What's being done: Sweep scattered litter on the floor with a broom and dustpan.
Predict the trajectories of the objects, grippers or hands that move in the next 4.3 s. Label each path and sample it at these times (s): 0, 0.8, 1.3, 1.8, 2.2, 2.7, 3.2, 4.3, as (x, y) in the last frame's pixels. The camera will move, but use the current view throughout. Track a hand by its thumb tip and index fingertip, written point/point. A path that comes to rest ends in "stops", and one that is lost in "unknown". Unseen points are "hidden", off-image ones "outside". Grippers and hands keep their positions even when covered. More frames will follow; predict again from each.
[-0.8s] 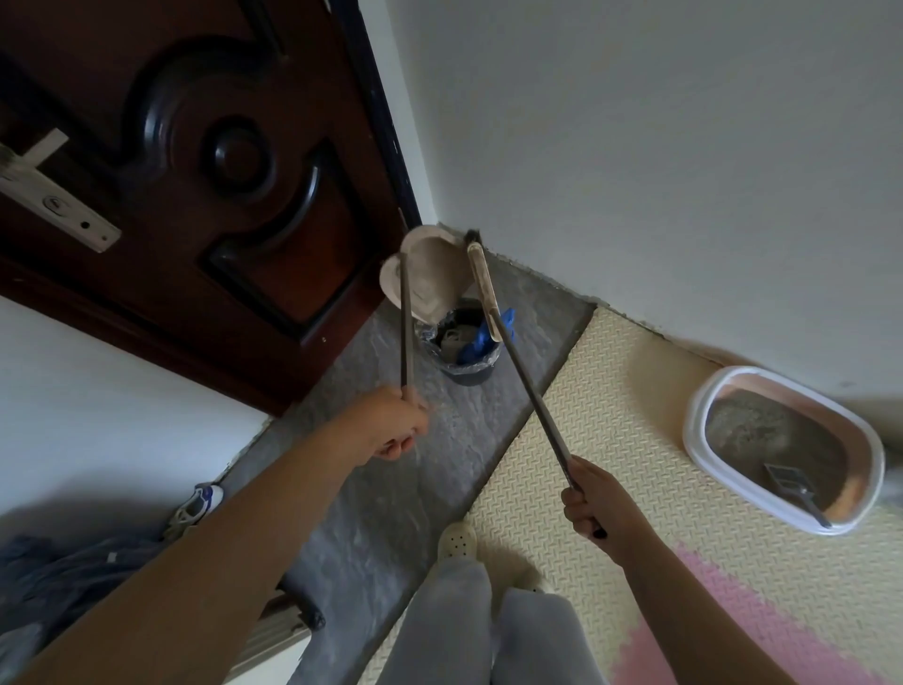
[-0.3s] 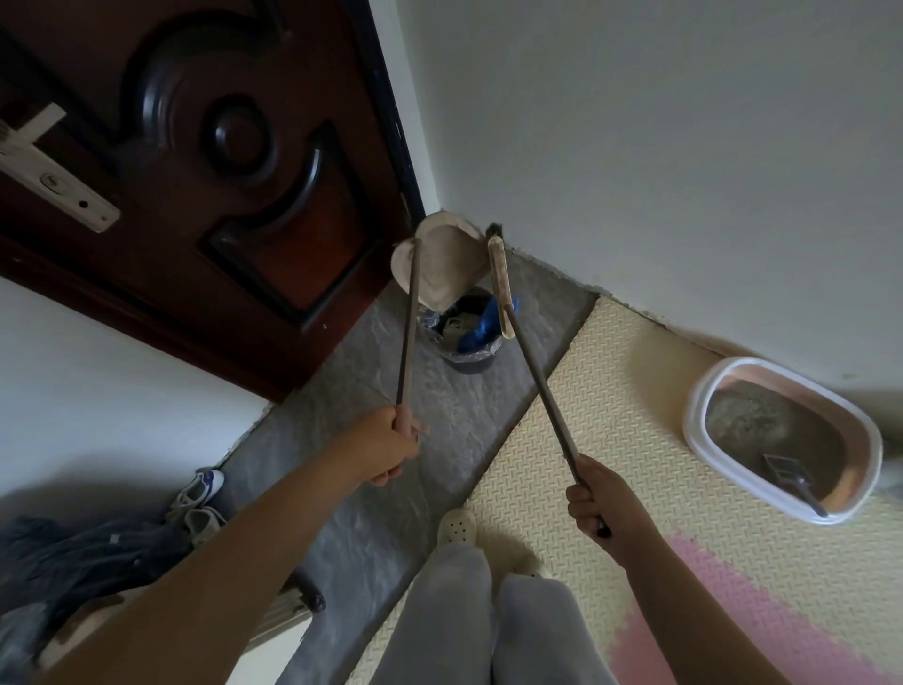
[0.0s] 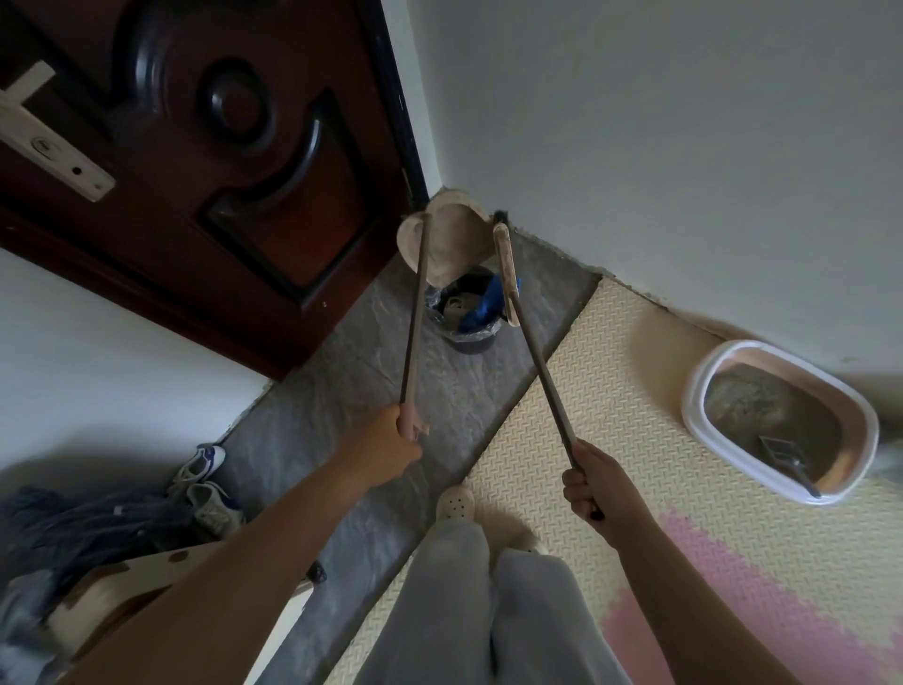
long-handled beige dustpan: (443, 243) (445, 255) (443, 265) (443, 243) (415, 156) (411, 86) (425, 73) (415, 87)
broom with metal handle: (533, 346) (538, 358) (541, 356) (514, 276) (483, 185) (467, 117) (464, 96) (439, 94)
left hand: (418, 446)/(422, 431) (428, 468)/(432, 449) (424, 438)/(432, 426) (394, 310)/(415, 307) (373, 159)/(389, 172) (390, 57)/(399, 76) (416, 33)/(421, 68) (422, 33)/(420, 74)
right hand: (571, 445)/(574, 457) (563, 460)/(561, 470) (570, 465)/(571, 477) (561, 364)/(575, 367) (505, 225)/(513, 218) (482, 118)/(478, 115) (481, 94)/(481, 82) (454, 77)/(446, 75)

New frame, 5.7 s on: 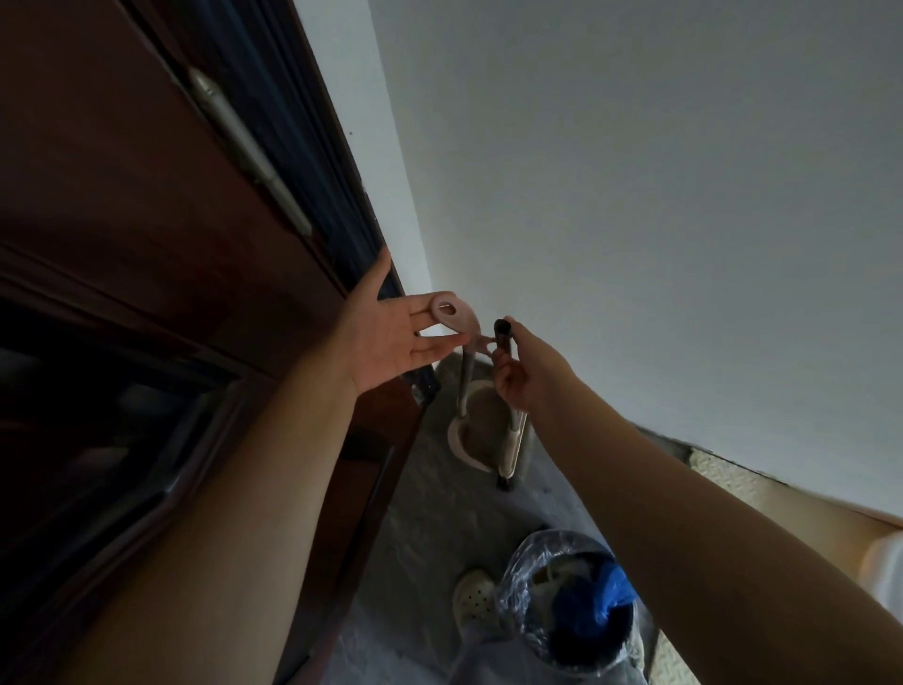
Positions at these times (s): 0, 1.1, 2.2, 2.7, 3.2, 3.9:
long-handled beige dustpan: (474, 414) (456, 451) (437, 435) (434, 404) (432, 404) (433, 411)
broom with metal handle: (514, 421) (487, 447) (429, 439) (420, 410) stops
left hand: (395, 253)/(458, 300) (358, 333)/(410, 330) (339, 357)/(344, 337) (337, 342)/(351, 319) (326, 347)/(356, 332) (339, 369)/(367, 350)
right hand: (497, 322)/(491, 342) (478, 360)/(467, 381) (428, 362)/(433, 345) (434, 327)/(430, 321) (423, 324)/(424, 316) (428, 347)/(426, 321)

